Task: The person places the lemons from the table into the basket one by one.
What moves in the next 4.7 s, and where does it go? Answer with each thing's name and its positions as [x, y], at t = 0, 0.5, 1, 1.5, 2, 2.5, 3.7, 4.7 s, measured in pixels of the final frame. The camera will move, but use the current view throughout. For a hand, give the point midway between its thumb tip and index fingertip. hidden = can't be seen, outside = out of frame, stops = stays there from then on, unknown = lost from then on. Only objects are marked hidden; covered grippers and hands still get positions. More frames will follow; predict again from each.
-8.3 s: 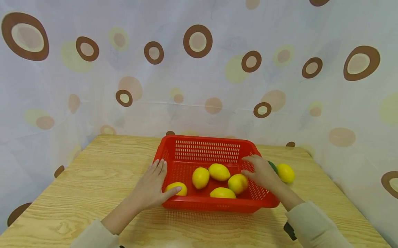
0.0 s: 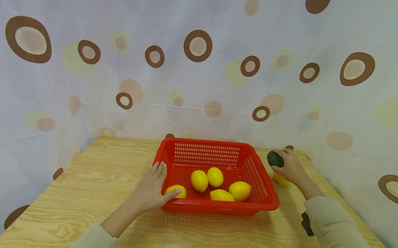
dark green lemon: [275, 160] [274, 156] [269, 154] [262, 154] [253, 158] [247, 161] [230, 172] [230, 172]
right hand: [273, 158] [272, 154] [268, 152] [260, 152] [252, 155] [247, 160] [248, 160] [268, 159]

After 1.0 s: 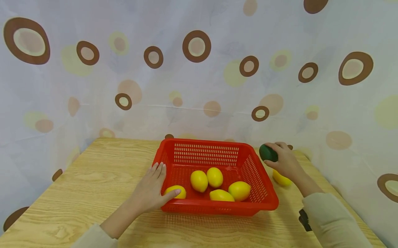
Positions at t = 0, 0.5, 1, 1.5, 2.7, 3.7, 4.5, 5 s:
dark green lemon: [269, 154] [261, 154] [253, 158] [247, 161] [230, 172] stops
right hand: [267, 152] [259, 152] [251, 155] [246, 160] [248, 160] [267, 158] [276, 164] [277, 167]

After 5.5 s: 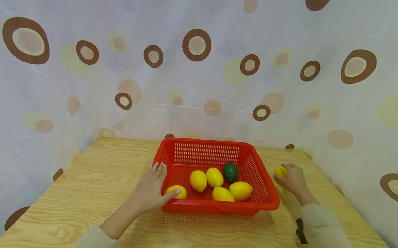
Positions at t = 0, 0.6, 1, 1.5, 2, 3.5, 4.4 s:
yellow lemon: [282, 174] [281, 174] [280, 174] [280, 175] [281, 177] [281, 163] [277, 158]
right hand: [280, 169] [281, 169] [281, 171] [282, 173] [283, 174] [281, 161] [278, 155]

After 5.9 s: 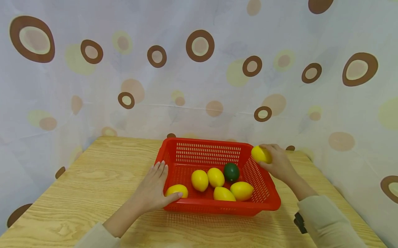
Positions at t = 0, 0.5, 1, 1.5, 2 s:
yellow lemon: [261, 155] [253, 158] [237, 176] stops
right hand: [262, 153] [254, 155] [251, 158] [253, 159] [260, 163]

